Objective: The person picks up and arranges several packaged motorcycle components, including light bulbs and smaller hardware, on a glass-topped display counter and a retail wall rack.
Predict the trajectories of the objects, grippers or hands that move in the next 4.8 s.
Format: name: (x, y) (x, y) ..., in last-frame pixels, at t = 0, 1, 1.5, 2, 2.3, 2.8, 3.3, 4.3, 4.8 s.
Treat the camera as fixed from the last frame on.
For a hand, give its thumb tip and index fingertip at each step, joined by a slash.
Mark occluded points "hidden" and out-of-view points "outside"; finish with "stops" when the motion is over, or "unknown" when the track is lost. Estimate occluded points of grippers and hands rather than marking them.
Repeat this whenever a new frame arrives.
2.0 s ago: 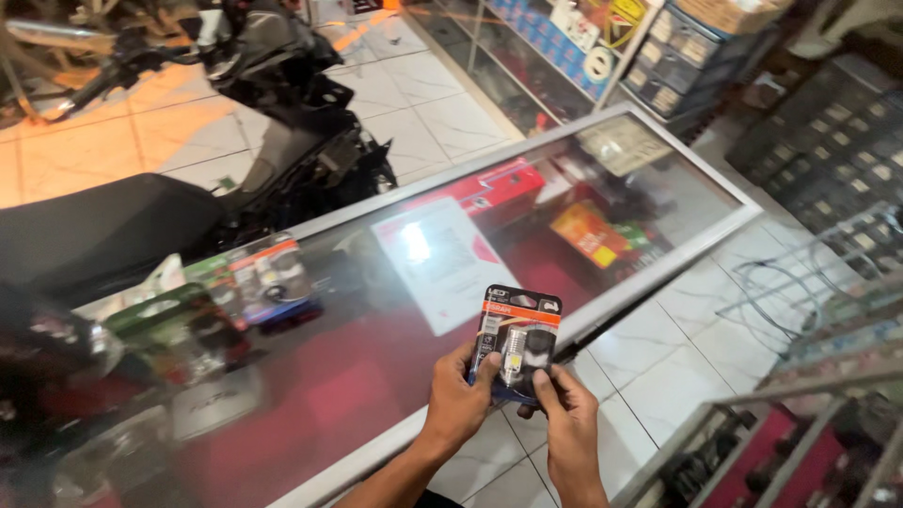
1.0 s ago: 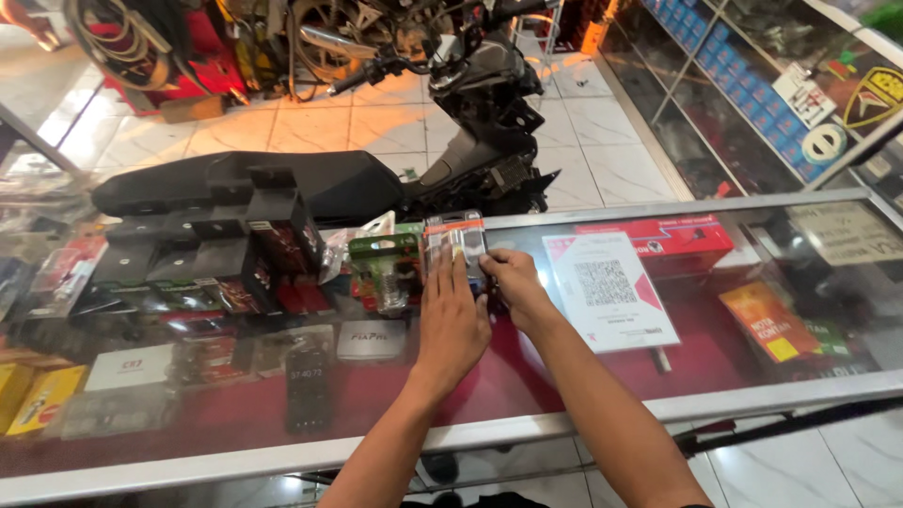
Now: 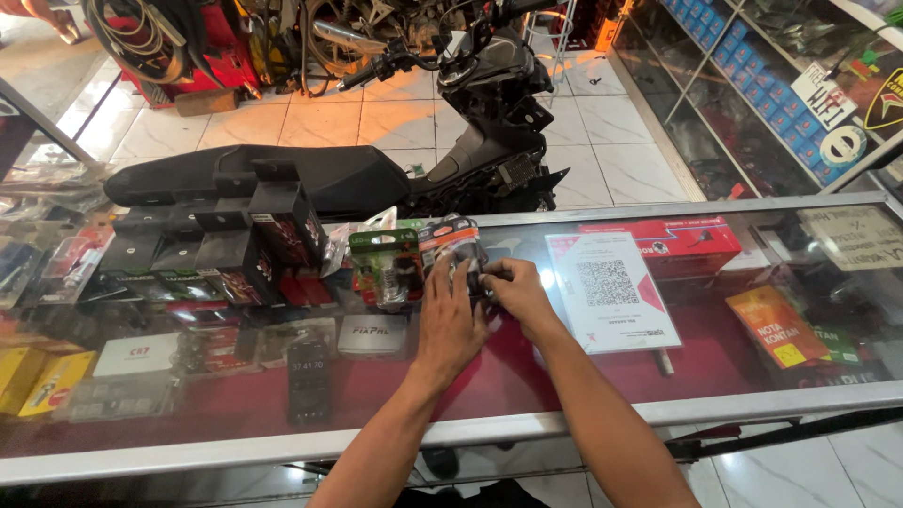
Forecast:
left hand: (481, 307)/(463, 260) (467, 312)/(470, 268) (482, 317)/(468, 267) (483, 320)/(470, 269) (477, 321)/(471, 269) (470, 318)/(474, 268) (464, 317)/(469, 270) (535, 333)/(531, 283) (670, 437)/(678, 377)
right hand: (482, 276)/(478, 275) (489, 261)/(488, 263) (495, 266)/(494, 273) (496, 266)/(497, 273) (494, 288)/(490, 291) (486, 279)/(484, 282) (490, 280)/(489, 284) (547, 311)/(557, 285) (688, 437)/(712, 404)

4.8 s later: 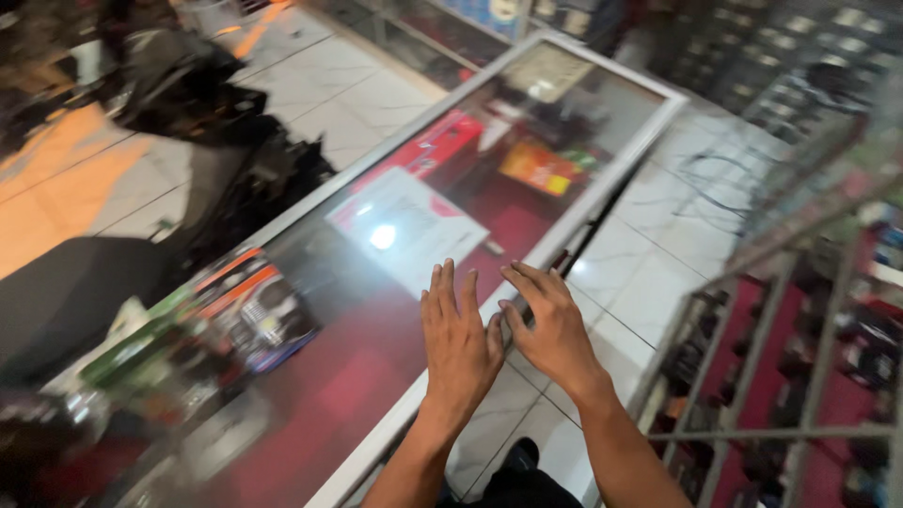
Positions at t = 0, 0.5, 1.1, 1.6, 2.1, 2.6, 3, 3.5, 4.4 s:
left hand: (496, 317)/(471, 271) (707, 333)/(716, 284) outside outside outside outside outside outside outside
right hand: (507, 307)/(505, 272) (723, 334)/(742, 303) outside outside outside outside outside outside outside

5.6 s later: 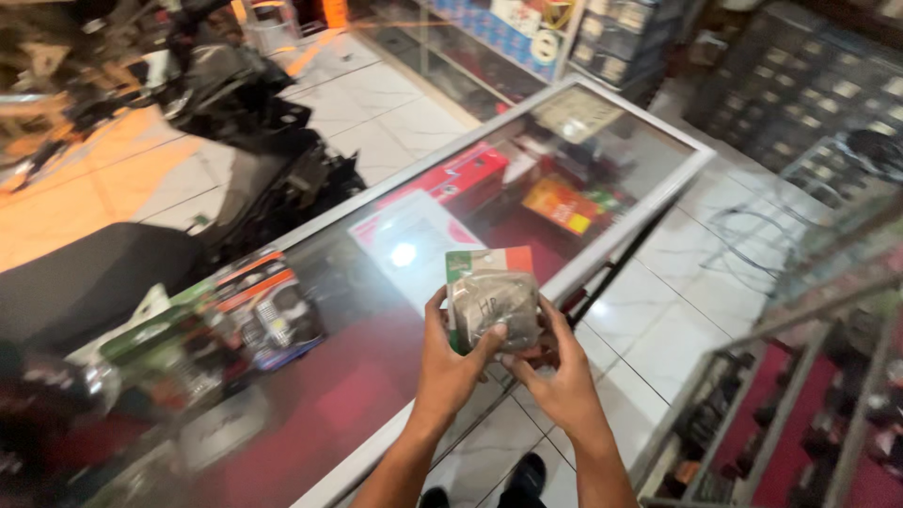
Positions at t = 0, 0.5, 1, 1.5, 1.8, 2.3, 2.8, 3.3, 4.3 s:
crinkled HP part pack with green-white-red header: (492, 301) (364, 293) (334, 263) (324, 258) (323, 259) (315, 265) (311, 262) (315, 258) hidden
left hand: (501, 330)/(449, 289) (387, 320)/(331, 298) (381, 307)/(326, 292) (374, 307)/(330, 289) (376, 311)/(329, 289) (386, 318)/(339, 293) (391, 320)/(345, 295) (403, 326)/(372, 291) (773, 411)/(791, 367)
right hand: (503, 358)/(532, 292) (391, 326)/(370, 266) (373, 293)/(331, 237) (361, 282)/(314, 233) (355, 285)/(318, 234) (354, 285)/(309, 215) (352, 277)/(308, 219) (392, 303)/(385, 245) (795, 424)/(836, 393)

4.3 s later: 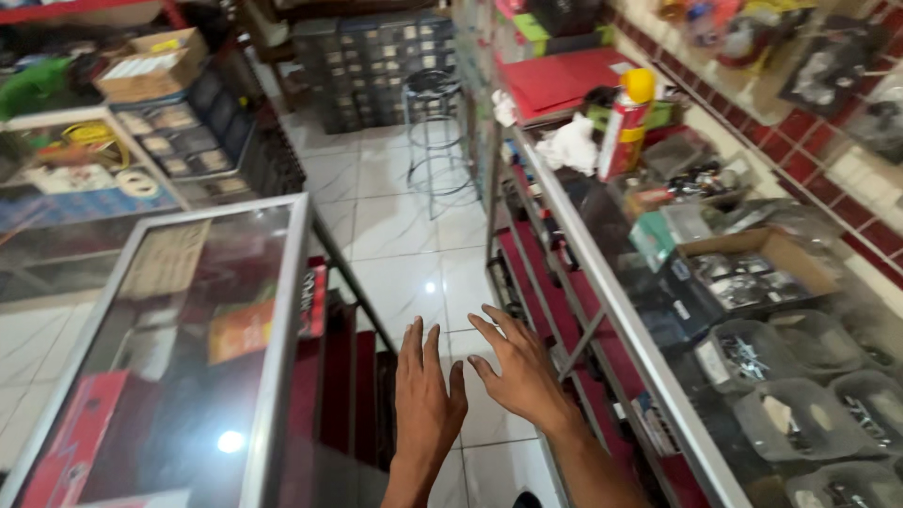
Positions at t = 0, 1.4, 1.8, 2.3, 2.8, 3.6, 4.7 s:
HP blister pack on green-white-red card: hidden outside outside outside outside (627, 218) (208, 466)
left hand: (455, 366)/(433, 330) outside outside outside outside (617, 243)/(595, 215) (213, 495)/(180, 485)
right hand: (472, 360)/(471, 316) outside outside outside outside (632, 255)/(664, 226) (261, 473)/(259, 428)

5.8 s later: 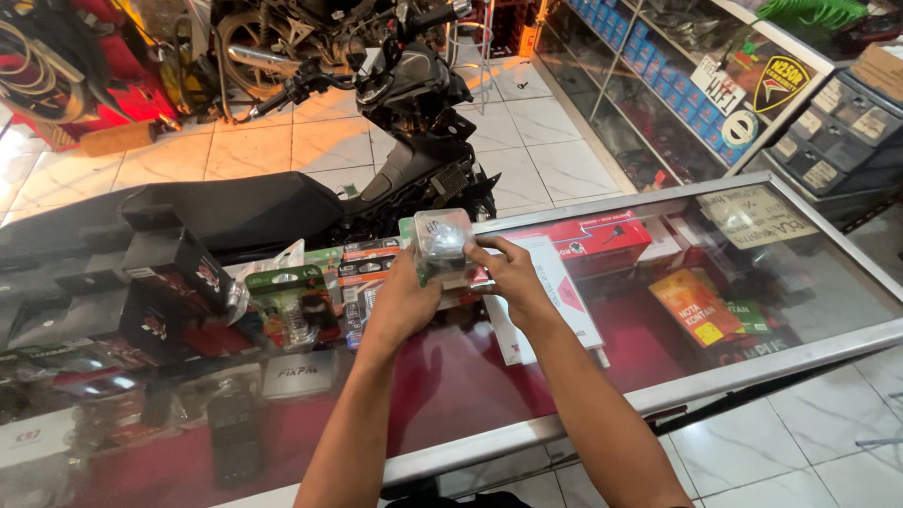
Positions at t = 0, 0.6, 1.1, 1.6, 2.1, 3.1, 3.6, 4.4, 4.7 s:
left hand: (436, 278)/(418, 243) (424, 276)/(401, 245) (428, 272)/(405, 244) (452, 272)/(433, 239) (623, 423)/(634, 377) outside outside unknown
right hand: (466, 248)/(465, 245) (465, 251)/(464, 245) (465, 253)/(466, 244) (496, 266)/(502, 247) (654, 410)/(661, 394) outside outside unknown

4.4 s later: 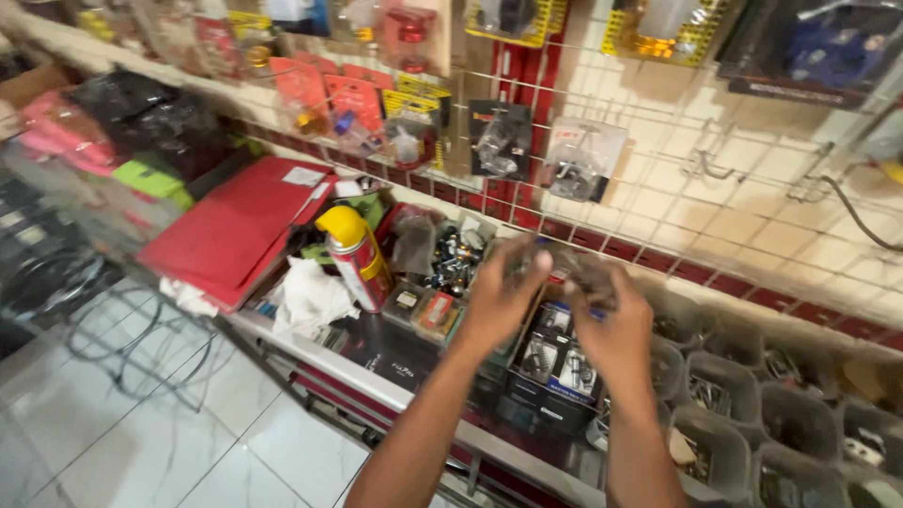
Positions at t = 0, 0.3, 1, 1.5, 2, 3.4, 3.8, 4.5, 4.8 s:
small white CRT blister pack: (581, 159) (581, 159) (598, 144) (602, 164) (591, 193) (380, 454) outside outside hidden
left hand: (544, 259)/(532, 233) (562, 179)/(541, 153) (587, 162)/(567, 120) (595, 163)/(572, 142) (600, 151)/(587, 152) (399, 497)/(386, 466) outside outside unknown
right hand: (570, 285)/(582, 260) (578, 219)/(630, 184) (591, 188)/(616, 168) (580, 205)/(608, 176) (570, 234)/(601, 197) (419, 495)/(406, 436) outside outside unknown

